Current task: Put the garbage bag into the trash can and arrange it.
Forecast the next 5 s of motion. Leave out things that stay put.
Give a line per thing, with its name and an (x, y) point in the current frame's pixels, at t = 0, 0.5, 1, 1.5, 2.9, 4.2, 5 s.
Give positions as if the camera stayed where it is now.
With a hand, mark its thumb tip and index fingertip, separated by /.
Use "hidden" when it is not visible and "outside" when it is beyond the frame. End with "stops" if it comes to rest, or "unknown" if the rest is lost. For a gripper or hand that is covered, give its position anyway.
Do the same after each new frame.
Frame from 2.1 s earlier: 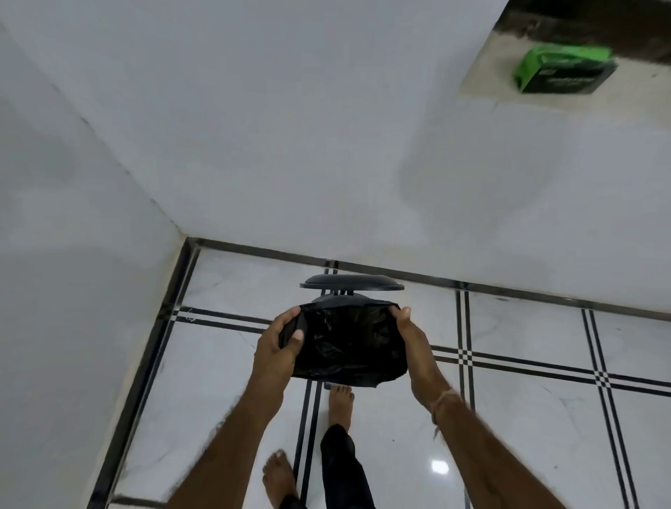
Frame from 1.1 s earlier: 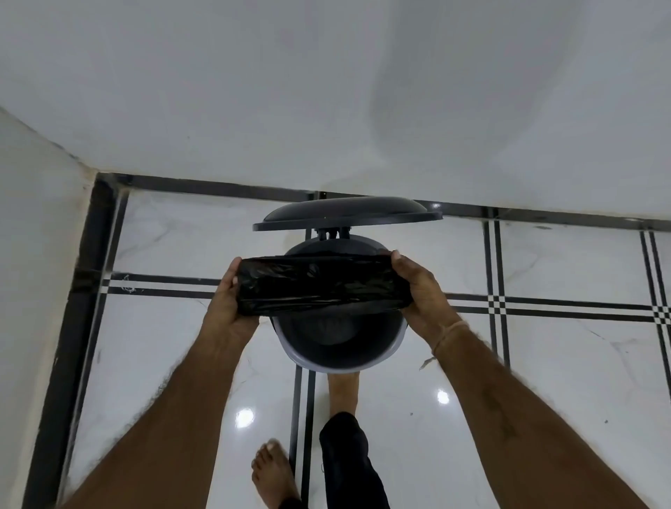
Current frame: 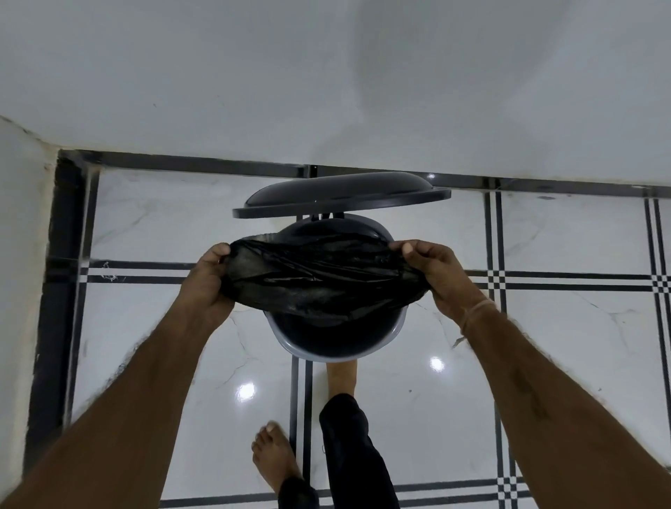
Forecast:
black garbage bag: (326, 278) (331, 266) (331, 259) (335, 273) (337, 282) stops
left hand: (238, 262)/(235, 250) (241, 260)/(252, 234) (259, 256)/(274, 248) (266, 307)/(267, 303) (282, 332)/(286, 341) (287, 342)/(289, 346) (277, 318)/(290, 322)
right hand: (402, 248)/(390, 250) (409, 239)/(392, 244) (390, 221)/(379, 252) (410, 269)/(397, 273) (390, 310)/(402, 314) (388, 346)/(379, 346) (411, 327)/(388, 332)

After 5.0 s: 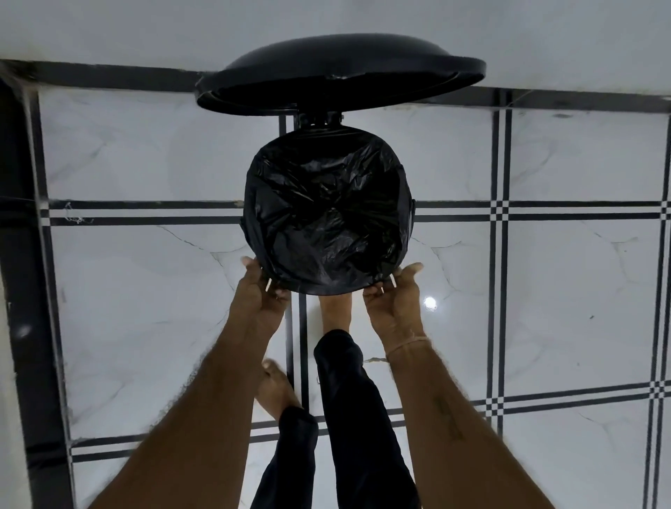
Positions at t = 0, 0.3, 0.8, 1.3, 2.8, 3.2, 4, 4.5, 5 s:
left hand: (260, 253)/(276, 256) (255, 242)/(267, 247) (250, 234)/(263, 239) (243, 186)/(253, 196) (259, 151)/(265, 158) (248, 193)/(258, 198) (253, 242)/(271, 242) stops
right hand: (409, 258)/(384, 264) (410, 245)/(406, 260) (416, 228)/(396, 235) (409, 185)/(408, 197) (381, 131)/(380, 141) (399, 157)/(395, 164) (381, 212)/(382, 211) (304, 222)/(312, 220) (289, 239)/(305, 230)

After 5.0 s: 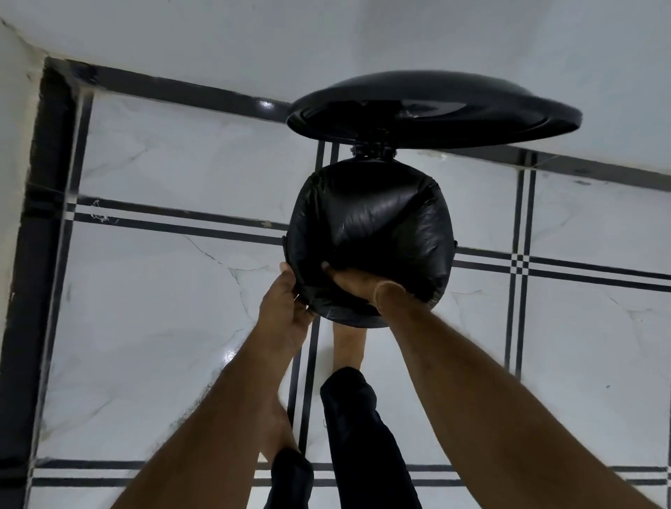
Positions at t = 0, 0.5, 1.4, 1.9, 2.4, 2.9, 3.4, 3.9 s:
left hand: (290, 265)/(309, 265) (288, 263)/(309, 265) (286, 264)/(306, 265) (311, 301)/(324, 302) (315, 297)/(326, 302) (326, 302)/(338, 296) (331, 308)/(343, 308) (295, 280)/(312, 276)
right hand: (323, 264)/(336, 258) (317, 210)/(324, 209) (351, 273)/(357, 288) (416, 313)/(421, 311) (417, 303)/(393, 298) (421, 303)/(403, 298) (404, 311)/(390, 302) (440, 282)/(417, 279)

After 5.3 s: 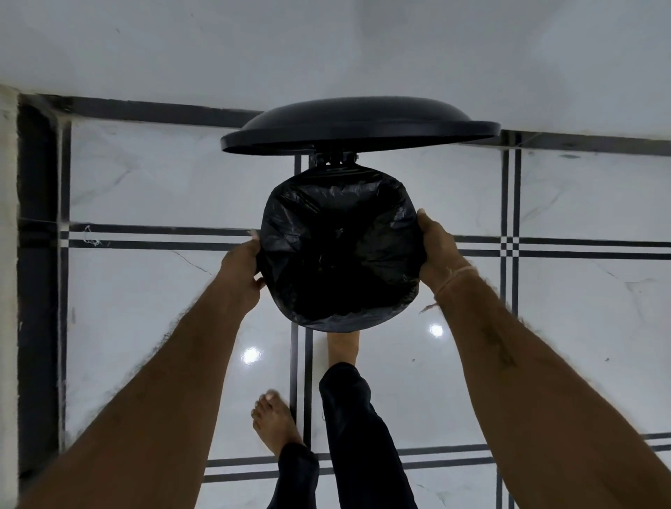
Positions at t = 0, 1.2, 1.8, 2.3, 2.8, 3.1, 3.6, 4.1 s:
black garbage bag: (341, 247) (340, 250) (339, 246) (340, 249) (337, 251) (339, 252) (338, 250) (347, 265)
left hand: (263, 235)/(275, 239) (291, 178)/(293, 185) (258, 217)/(273, 229) (265, 279)/(271, 282) (270, 285)/(273, 287) (269, 286)/(274, 289) (273, 290)/(274, 290) (213, 148)/(228, 161)
right hand: (416, 214)/(394, 223) (297, 360)/(298, 363) (415, 201)/(398, 219) (416, 268)/(414, 275) (362, 265)/(373, 253) (264, 250)/(266, 240) (342, 302)/(347, 304) (509, 151)/(471, 160)

